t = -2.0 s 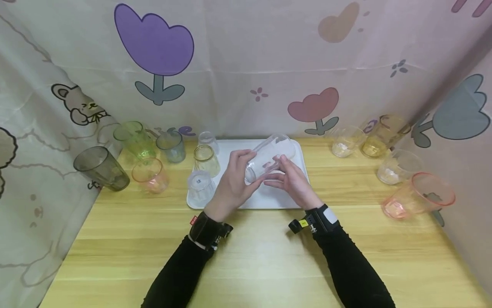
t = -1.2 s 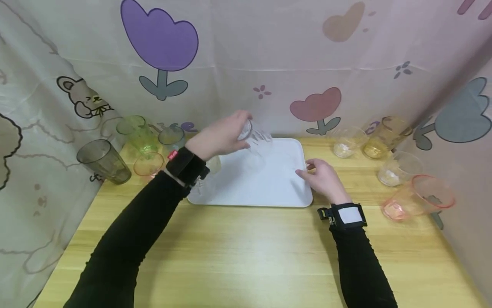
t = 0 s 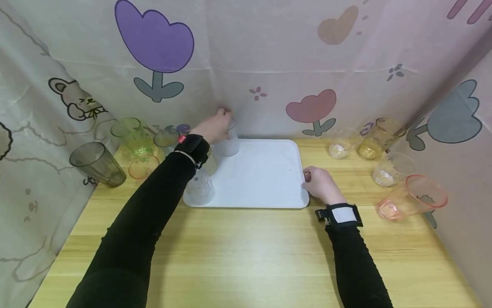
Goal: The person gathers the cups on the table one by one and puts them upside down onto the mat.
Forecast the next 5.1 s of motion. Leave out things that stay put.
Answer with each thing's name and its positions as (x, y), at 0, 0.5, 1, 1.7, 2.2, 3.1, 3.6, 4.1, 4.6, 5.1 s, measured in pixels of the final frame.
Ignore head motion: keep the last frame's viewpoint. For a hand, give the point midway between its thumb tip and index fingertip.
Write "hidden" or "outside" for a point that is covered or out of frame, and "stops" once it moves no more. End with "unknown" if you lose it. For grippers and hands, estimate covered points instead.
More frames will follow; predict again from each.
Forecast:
left hand: (234, 126) (235, 126) (235, 127) (243, 121) (266, 145) (278, 207) stops
right hand: (309, 179) (309, 178) (309, 179) (308, 179) (309, 179) (309, 179) (310, 173) (342, 137) (360, 134) (355, 139)

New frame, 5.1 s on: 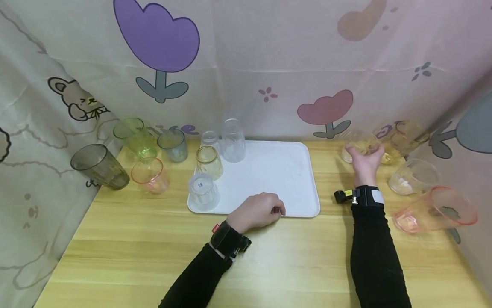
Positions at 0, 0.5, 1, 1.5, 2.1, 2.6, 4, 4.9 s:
clear faceted glass: (357, 145) (356, 147) (350, 152) (338, 140) (300, 150) (274, 159) (248, 156) (242, 162)
left hand: (286, 218) (286, 218) (285, 218) (288, 198) (279, 174) (272, 169) (250, 155) (245, 159)
right hand: (372, 143) (368, 145) (369, 145) (354, 137) (313, 142) (288, 155) (317, 160) (318, 177)

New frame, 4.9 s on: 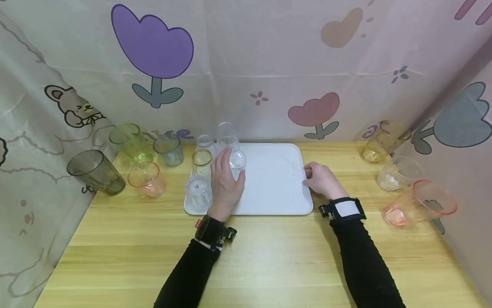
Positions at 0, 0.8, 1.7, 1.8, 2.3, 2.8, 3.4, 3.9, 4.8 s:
clear faceted glass: (237, 163) (234, 164) (229, 175) (228, 177) (224, 185) stops
tall pink cup: (420, 203) (420, 203) (420, 203) (420, 203) (420, 203) (420, 203) (425, 203) (423, 203) (339, 182)
left hand: (239, 159) (237, 164) (249, 164) (254, 169) (264, 194) (263, 211) (264, 217) stops
right hand: (310, 176) (310, 176) (318, 168) (326, 165) (376, 174) (443, 191) (440, 206) (436, 204) (349, 182)

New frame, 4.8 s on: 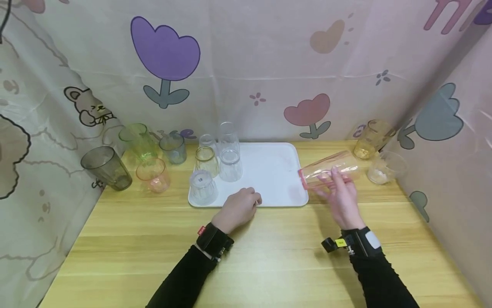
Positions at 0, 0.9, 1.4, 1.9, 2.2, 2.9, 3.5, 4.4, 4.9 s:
tall pink cup: (329, 171) (278, 184) (274, 184) (269, 175) (253, 175) (238, 178) (235, 179) stops
left hand: (261, 207) (269, 191) (268, 194) (262, 183) (254, 177) (243, 175) (239, 173) (237, 170) (253, 172)
right hand: (339, 172) (285, 180) (279, 183) (288, 183) (300, 182) (312, 190) (312, 191) (314, 188) (337, 164)

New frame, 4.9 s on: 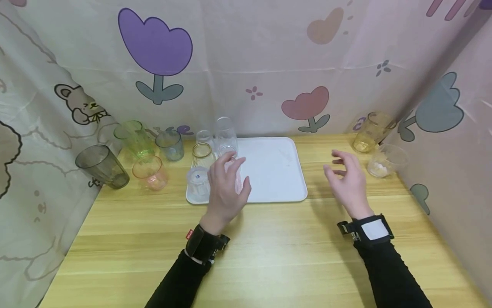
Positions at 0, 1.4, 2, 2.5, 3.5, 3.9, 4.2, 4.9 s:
short clear glass: (387, 162) (387, 162) (385, 161) (378, 163) (319, 155) (291, 165) (281, 172) (280, 157)
left hand: (249, 169) (271, 203) (270, 203) (270, 203) (278, 181) (280, 174) (282, 176) (279, 160)
right hand: (336, 159) (408, 155) (398, 157) (393, 155) (332, 148) (306, 158) (295, 162) (306, 161)

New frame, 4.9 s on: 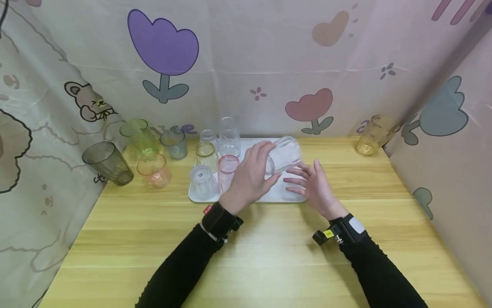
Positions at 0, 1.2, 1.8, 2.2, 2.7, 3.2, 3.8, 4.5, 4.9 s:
short clear glass: (282, 156) (265, 132) (261, 141) (259, 143) (259, 145) (252, 140) stops
left hand: (281, 160) (273, 119) (267, 128) (262, 134) (263, 134) (269, 134) (292, 157) (277, 203) (274, 202)
right hand: (308, 162) (310, 185) (310, 186) (310, 186) (310, 186) (310, 186) (319, 174) (361, 139) (395, 128)

